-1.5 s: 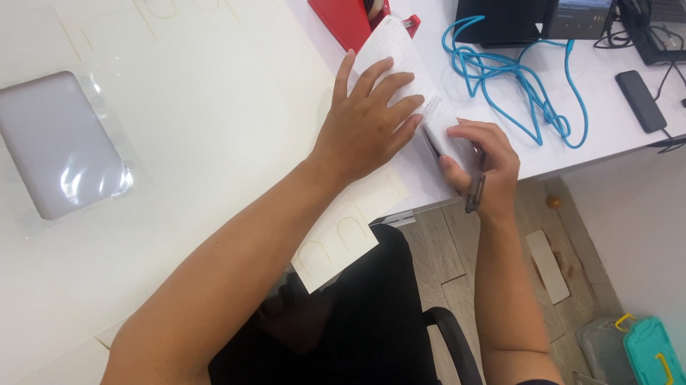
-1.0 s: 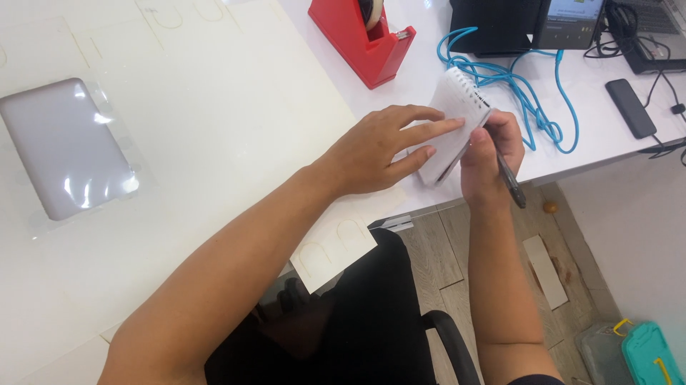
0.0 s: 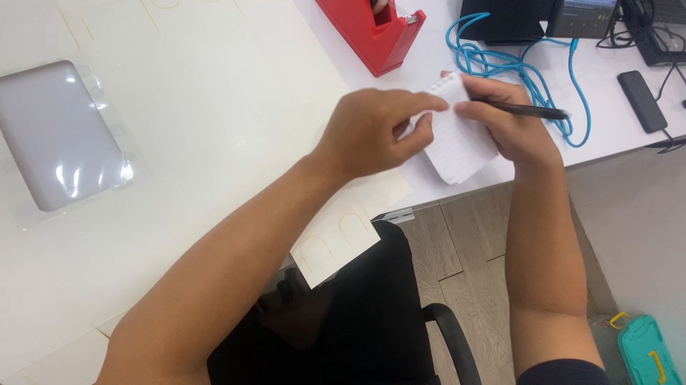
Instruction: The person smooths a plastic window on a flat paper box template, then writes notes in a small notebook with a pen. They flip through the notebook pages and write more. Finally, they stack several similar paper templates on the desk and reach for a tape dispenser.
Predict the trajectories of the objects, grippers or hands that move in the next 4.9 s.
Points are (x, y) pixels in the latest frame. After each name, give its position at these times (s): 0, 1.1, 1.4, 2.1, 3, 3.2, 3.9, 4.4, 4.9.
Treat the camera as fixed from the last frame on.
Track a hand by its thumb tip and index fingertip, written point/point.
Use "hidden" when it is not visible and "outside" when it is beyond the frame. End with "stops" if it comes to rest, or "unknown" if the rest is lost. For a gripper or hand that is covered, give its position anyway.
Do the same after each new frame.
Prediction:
small spiral notebook: (459, 134) (442, 135) (440, 136) (441, 136) (443, 131) (438, 136) (444, 145) (437, 142) (434, 136)
black pen: (512, 108) (494, 101) (489, 113) (487, 108) (498, 170) (467, 190) (517, 162) (507, 166) (511, 166)
left hand: (426, 117)/(441, 110) (413, 151)/(430, 132) (414, 153)/(430, 132) (414, 153)/(430, 134) (411, 151)/(432, 124) (399, 132)/(410, 109) (415, 115)/(417, 102) (428, 101)/(425, 109) (419, 94)/(417, 95)
right hand: (458, 102)/(446, 75) (445, 90)/(444, 100) (430, 109)/(436, 108) (429, 106)/(435, 105) (468, 126)/(460, 115) (429, 163)/(436, 132) (481, 134)/(473, 110) (463, 137)/(457, 131) (460, 138)/(457, 118)

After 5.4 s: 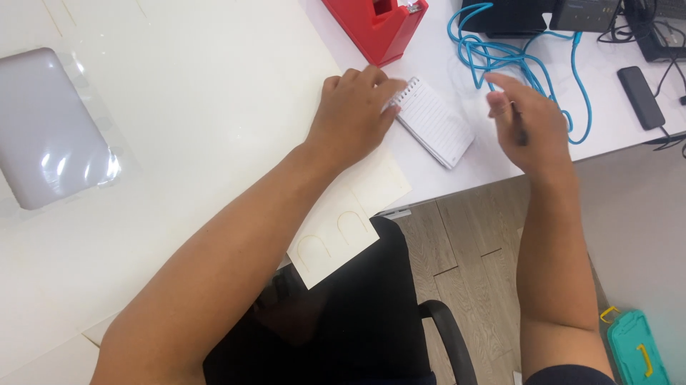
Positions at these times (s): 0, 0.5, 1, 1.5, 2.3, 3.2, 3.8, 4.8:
small spiral notebook: (432, 123) (433, 127) (434, 127) (433, 129) (435, 129) (435, 129) (436, 129) (437, 136)
black pen: (517, 121) (481, 96) (490, 102) (486, 101) (484, 98) (487, 97) (488, 97) (522, 131)
left hand: (397, 103)/(404, 81) (390, 125)/(404, 108) (390, 127)/(408, 105) (394, 127)/(411, 106) (393, 127)/(410, 106) (393, 126)/(411, 107) (392, 125)/(411, 107) (398, 123)/(400, 115)
right hand: (497, 96)/(489, 79) (425, 92)/(435, 88) (430, 97)/(442, 97) (427, 100)/(433, 98) (425, 97)/(433, 96) (428, 93)/(437, 95) (430, 91)/(439, 94) (477, 103)/(469, 96)

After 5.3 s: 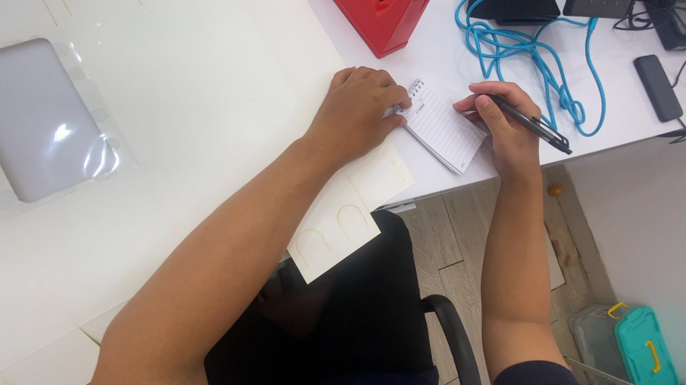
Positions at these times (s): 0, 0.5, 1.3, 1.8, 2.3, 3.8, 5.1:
small spiral notebook: (443, 128) (452, 118) (455, 117) (454, 110) (529, 33) (439, 134) (435, 142)
black pen: (528, 122) (531, 123) (518, 132) (534, 134) (602, 130) (476, 233) (468, 244)
left hand: (403, 119)/(406, 107) (412, 85)/(402, 92) (412, 87)/(403, 91) (424, 102)/(411, 90) (421, 80)/(424, 40) (417, 121)/(398, 75) (422, 130)/(415, 69)
right hand: (479, 96)/(472, 88) (515, 130)/(490, 84) (468, 157)/(476, 86) (481, 105)/(487, 91) (620, 51)/(632, 33) (459, 216)/(464, 202) (444, 228)/(456, 208)

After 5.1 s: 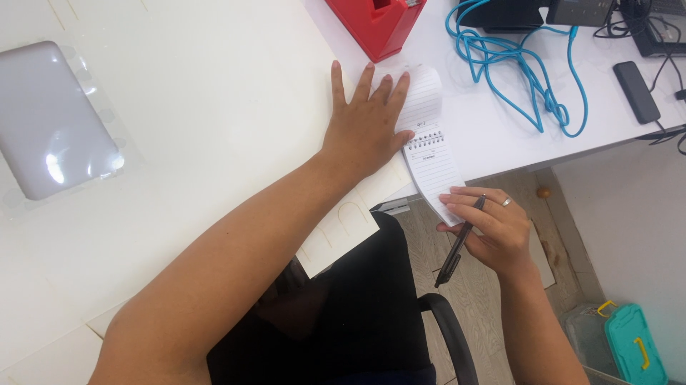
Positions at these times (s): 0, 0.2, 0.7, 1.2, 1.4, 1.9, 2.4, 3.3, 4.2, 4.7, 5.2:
small spiral notebook: (427, 143) (428, 143) (429, 145) (427, 143) (431, 140) (428, 138) (434, 147) (434, 142) (439, 150) (445, 151) (446, 147)
black pen: (460, 241) (457, 239) (458, 231) (455, 238) (458, 234) (474, 224) (461, 232) (455, 239) (470, 227) (464, 236) (457, 239)
left hand: (414, 132)/(406, 74) (434, 170)/(448, 106) (433, 152)/(431, 123) (428, 110)/(402, 50) (432, 148)/(418, 127) (408, 123)/(387, 72) (426, 168)/(467, 121) (420, 152)/(464, 102) (427, 157)/(432, 152) (436, 135)/(452, 120) (437, 179)/(482, 114)
right hand: (436, 226)/(448, 207) (432, 224)/(449, 206) (433, 220)/(453, 204) (432, 225)/(448, 205) (436, 218)/(453, 200) (437, 216)/(484, 194) (446, 211)/(462, 203) (442, 215)/(455, 212) (445, 214)/(474, 201) (454, 215)/(468, 209) (447, 211)/(457, 210)

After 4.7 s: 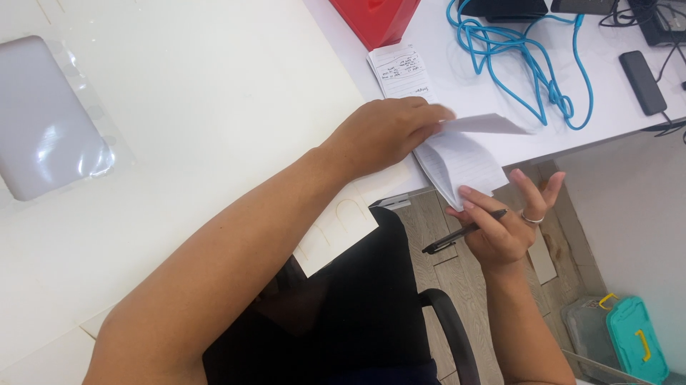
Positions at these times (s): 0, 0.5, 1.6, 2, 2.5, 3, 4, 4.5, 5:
small spiral notebook: (445, 144) (446, 140) (473, 129) (466, 116) (428, 111) stops
black pen: (464, 231) (457, 234) (510, 219) (498, 207) (522, 134) (477, 86) stops
left hand: (435, 127)/(451, 112) (436, 172)/(482, 105) (430, 99)/(452, 82) (452, 127)/(447, 57) (398, 106)/(404, 80) (378, 103)/(393, 107) (379, 118)/(396, 106) stops
right hand: (454, 209)/(468, 204) (447, 205)/(457, 205) (528, 184)/(521, 198) (509, 155)/(523, 158) (503, 91)/(493, 73) (417, 86)/(428, 83) (415, 83)/(423, 86) (416, 81)/(426, 85) (418, 78)/(430, 82)

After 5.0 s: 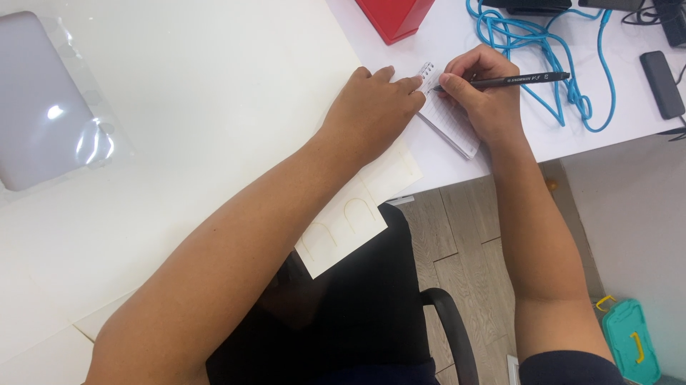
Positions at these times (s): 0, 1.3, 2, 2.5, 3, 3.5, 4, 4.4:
small spiral notebook: (446, 114) (454, 116) (465, 124) (470, 120) (585, 35) (529, 99) (465, 138) (442, 153)
black pen: (502, 81) (510, 162) (552, 164) (542, 159) (683, 114) (590, 191) (531, 232) (504, 248)
left hand: (391, 115)/(412, 102) (412, 110)/(417, 94) (428, 108)/(425, 110) (423, 98)/(421, 111) (430, 69)/(438, 50) (465, 174)/(495, 151) (414, 88)/(411, 88) (428, 117)/(420, 65)
right hand: (438, 74)/(451, 79) (464, 141)/(480, 103) (506, 156)/(496, 111) (497, 154)/(503, 97) outside (634, 121)/(623, 110) (522, 185)/(511, 182) (472, 225)/(483, 208)

